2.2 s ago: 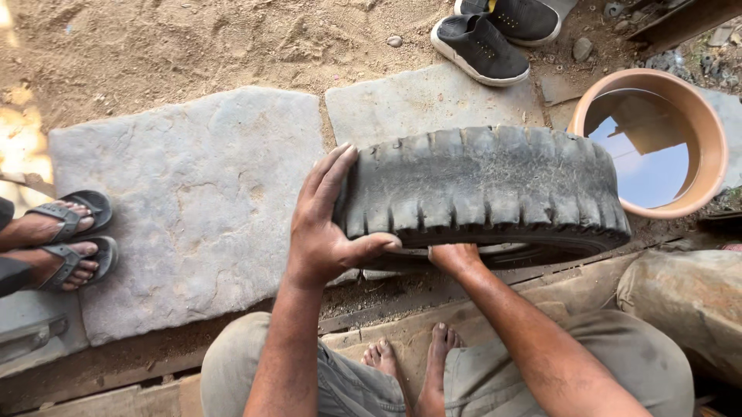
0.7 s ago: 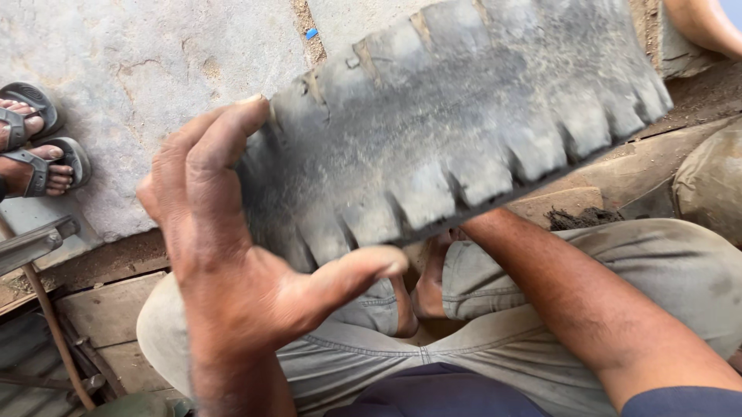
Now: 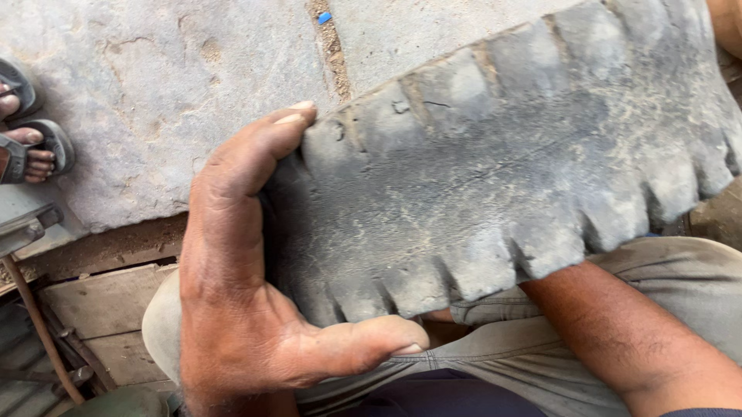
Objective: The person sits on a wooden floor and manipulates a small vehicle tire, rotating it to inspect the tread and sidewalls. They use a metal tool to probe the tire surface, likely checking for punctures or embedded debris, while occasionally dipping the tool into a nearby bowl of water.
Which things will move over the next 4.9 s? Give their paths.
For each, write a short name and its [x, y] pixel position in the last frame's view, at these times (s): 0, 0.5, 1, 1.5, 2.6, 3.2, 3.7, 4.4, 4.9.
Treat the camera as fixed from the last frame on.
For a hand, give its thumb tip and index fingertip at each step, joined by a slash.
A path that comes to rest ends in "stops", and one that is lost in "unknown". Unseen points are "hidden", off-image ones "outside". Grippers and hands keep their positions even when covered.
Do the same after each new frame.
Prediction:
small worn black tire: [493, 162] [475, 167] [546, 152] [552, 235] [501, 276] [500, 306] [505, 256] [442, 341] [407, 310]
left hand: [423, 342]/[285, 140] [416, 333]/[280, 140] [459, 320]/[301, 105] [484, 296]/[355, 51] [394, 335]/[252, 216] [557, 292]/[286, 190] [690, 255]/outside [516, 389]/[325, 191] [444, 335]/[225, 234]
right hand: [426, 176]/[421, 149] [425, 187]/[419, 164] [404, 197]/[401, 178] [398, 185]/[401, 172] [422, 189]/[418, 180] [432, 183]/[426, 170] [405, 159]/[408, 147] [436, 199]/[438, 184] [432, 191]/[433, 178]

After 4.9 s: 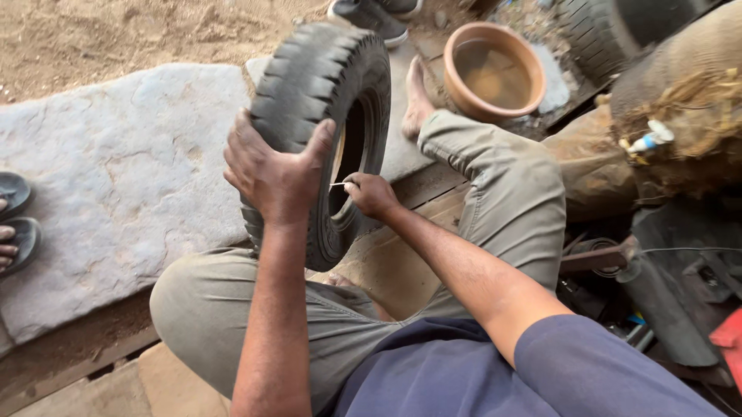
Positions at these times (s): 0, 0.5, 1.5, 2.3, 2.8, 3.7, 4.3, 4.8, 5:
small worn black tire: [319, 139] [313, 151] [336, 127] [356, 175] [336, 195] [330, 198] [343, 202] [338, 194] [345, 196]
thin metal probe tool: [340, 184] [337, 210] hidden hidden hidden hidden hidden hidden hidden
left hand: [331, 129]/[240, 115] [300, 144]/[228, 124] [306, 191]/[238, 147] [305, 258]/[256, 257] [292, 280]/[260, 280] [284, 269]/[263, 270] [298, 285]/[270, 283] [302, 268]/[246, 286] [301, 277]/[268, 277]
right hand: [345, 185]/[344, 183] [349, 199]/[347, 198] [338, 222]/[335, 214] [351, 213]/[332, 208] [327, 247]/[318, 222] [327, 250]/[320, 237] [332, 250]/[329, 243] stops

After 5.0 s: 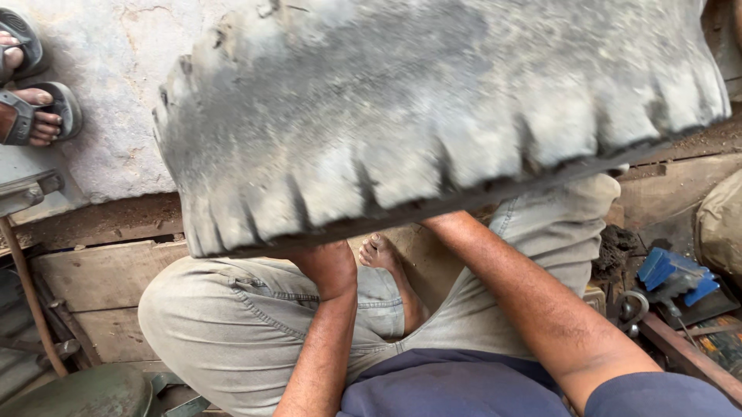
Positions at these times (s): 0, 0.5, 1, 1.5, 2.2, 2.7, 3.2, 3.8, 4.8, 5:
small worn black tire: [429, 110] [439, 118] [439, 140] [433, 92] [429, 93] [391, 117] [500, 64] [503, 46] [477, 77] [457, 75]
left hand: [330, 214]/[289, 205] [335, 225]/[318, 214] [343, 239]/[328, 223] [330, 215]/[282, 217] [349, 310]/[198, 203] [344, 166]/[254, 16] outside outside outside outside
right hand: [383, 180]/[383, 160] [388, 185]/[388, 168] [396, 193]/[397, 180] [370, 175]/[375, 170] [382, 173]/[390, 172] [408, 106]/[380, 107] [495, 41]/[462, 37] [503, 41]/[476, 38] [510, 72]/[495, 70] [518, 80]/[511, 82]

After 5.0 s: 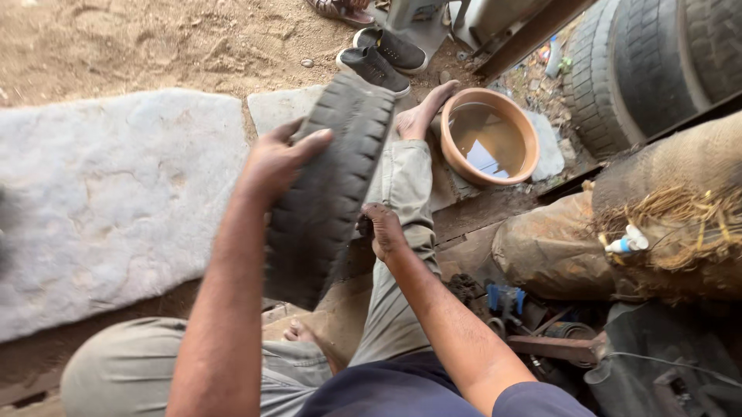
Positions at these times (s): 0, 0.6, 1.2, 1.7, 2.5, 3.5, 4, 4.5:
small worn black tire: [327, 191] [294, 176] [288, 185] [317, 175] [325, 220] [304, 189] [295, 199] [308, 197]
left hand: [324, 137]/[301, 123] [197, 167]/[192, 158] [139, 229]/[168, 217] [177, 228]/[177, 222] [217, 214]/[183, 195] [190, 213]/[182, 200] [167, 238]/[158, 222] [178, 244]/[162, 224]
right hand: [362, 204]/[360, 207] [330, 201]/[332, 202] [336, 195]/[338, 196] [312, 193]/[309, 203] [317, 264]/[311, 270] [287, 274]/[286, 279] [287, 280]/[286, 287] [295, 278]/[288, 288]

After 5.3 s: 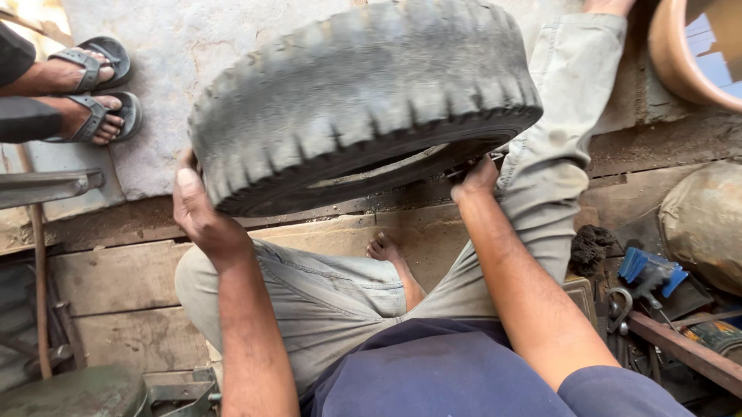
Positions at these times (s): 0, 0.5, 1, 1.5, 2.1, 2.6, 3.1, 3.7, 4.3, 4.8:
small worn black tire: [365, 110] [368, 97] [350, 118] [350, 134] [369, 110] [404, 114] [419, 113] [400, 107] [385, 87] [384, 75]
thin metal probe tool: [475, 166] hidden hidden hidden hidden hidden [628, 75] [611, 106] [423, 183] [434, 183]
left hand: [187, 176]/[194, 142] [205, 195]/[213, 170] [185, 191]/[205, 160] [192, 190]/[205, 172] [200, 191]/[198, 161] [220, 176]/[217, 137] [269, 169]/[289, 154] [291, 200]/[232, 129] [275, 100]/[222, 49] [236, 97]/[199, 50]
right hand: [478, 145]/[470, 143] [532, 103]/[515, 107] [520, 121]/[509, 114] [504, 147]/[494, 137] [506, 104]/[501, 100] [501, 74]/[477, 73] [632, 56]/[593, 30] [589, 93]/[575, 61] [410, 179]/[405, 186] [417, 182]/[436, 196]

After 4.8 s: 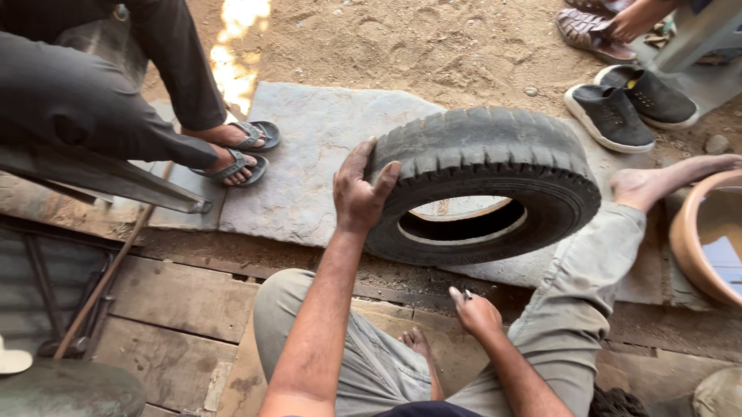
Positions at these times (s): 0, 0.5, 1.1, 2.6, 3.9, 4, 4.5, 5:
small worn black tire: [481, 185] [483, 193] [475, 189] [487, 205] [430, 229] [431, 220] [476, 216] [517, 239]
thin metal probe tool: [466, 295] [466, 295] [456, 293] hidden hidden [464, 311] [484, 290] [504, 306]
left hand: [397, 167]/[373, 141] [408, 167]/[383, 140] [390, 163]/[368, 138] [392, 228]/[373, 181] [310, 215]/[320, 190] [310, 214]/[320, 190] [378, 232]/[360, 220] [447, 236]/[421, 219]
right hand: [453, 289]/[464, 308] [453, 294]/[461, 304] [451, 291]/[451, 286] [461, 281]/[457, 284] [461, 283]/[457, 281] [464, 281]/[458, 280] [479, 277]/[460, 283] [499, 290]/[470, 293]

